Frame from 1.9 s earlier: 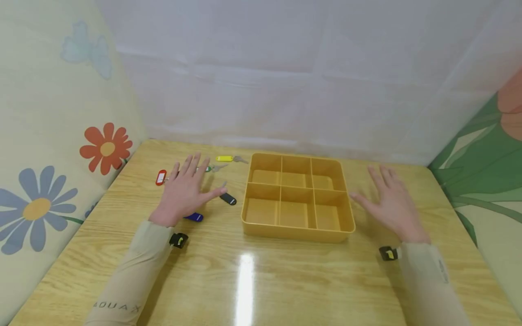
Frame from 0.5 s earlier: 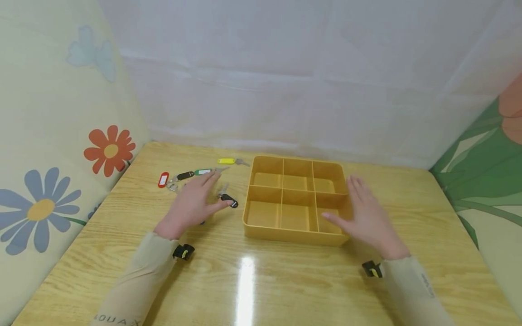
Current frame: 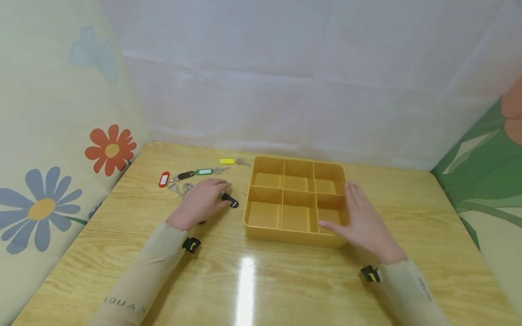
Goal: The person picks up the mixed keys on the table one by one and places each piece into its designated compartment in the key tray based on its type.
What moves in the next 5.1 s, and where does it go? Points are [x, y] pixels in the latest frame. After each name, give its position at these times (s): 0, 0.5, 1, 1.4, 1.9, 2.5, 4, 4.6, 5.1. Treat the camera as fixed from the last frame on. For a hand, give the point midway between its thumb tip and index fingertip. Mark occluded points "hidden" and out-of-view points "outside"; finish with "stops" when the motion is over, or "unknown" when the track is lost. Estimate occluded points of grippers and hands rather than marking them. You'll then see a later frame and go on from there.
yellow six-compartment tray: [299, 200] [299, 200] [298, 205] [297, 210] [296, 212] hidden [296, 214] stops
key with black tag: [230, 200] [230, 201] [229, 200] [230, 197] [228, 191] [229, 186] [236, 170] [242, 167] [247, 164]
left hand: [222, 193] [222, 198] [217, 200] [218, 197] [215, 192] [216, 187] [224, 170] [230, 167] [234, 165]

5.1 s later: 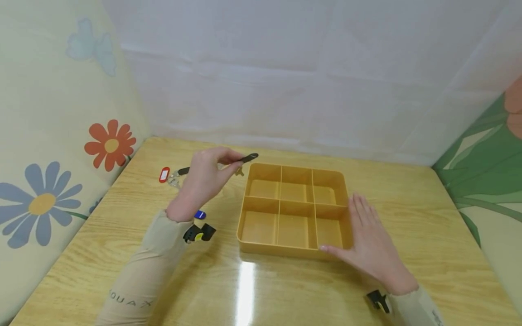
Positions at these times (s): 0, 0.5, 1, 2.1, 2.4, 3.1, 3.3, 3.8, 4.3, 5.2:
key with black tag: [247, 160] [255, 160] [261, 161] [284, 158] [288, 154] [291, 156] [292, 157] [292, 157] [297, 158] [306, 161]
left hand: [234, 161] [242, 161] [249, 163] [270, 160] [274, 156] [278, 157] [279, 158] [280, 158] [283, 160] [292, 164]

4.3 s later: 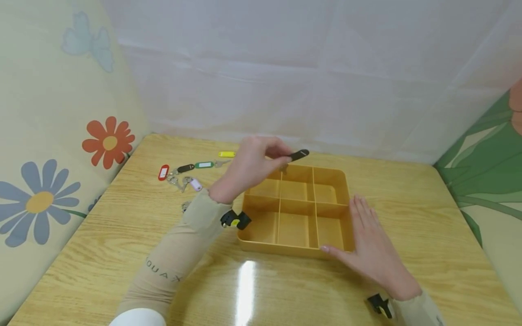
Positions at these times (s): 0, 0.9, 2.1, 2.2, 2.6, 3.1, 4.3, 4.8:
key with black tag: [298, 157] [307, 160] [334, 161] [336, 162] [339, 169] [323, 199] stops
left hand: [284, 158] [293, 162] [321, 162] [323, 163] [326, 169] [325, 159] [303, 147] [284, 143]

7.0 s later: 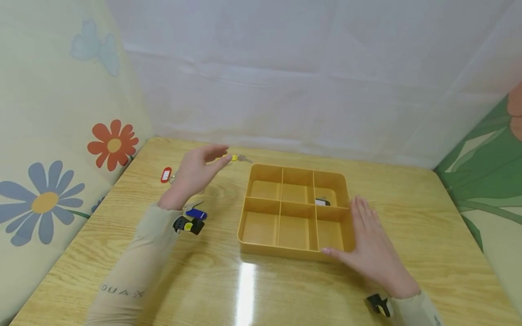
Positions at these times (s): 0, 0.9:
left hand: [221, 152] [193, 156]

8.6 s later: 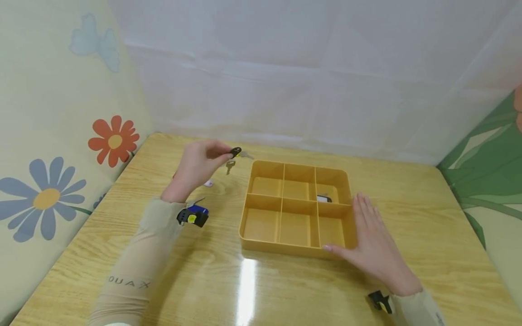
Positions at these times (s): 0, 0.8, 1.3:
key with black tag: [233, 157] [244, 153] [250, 150]
left hand: [224, 154] [234, 152] [240, 150]

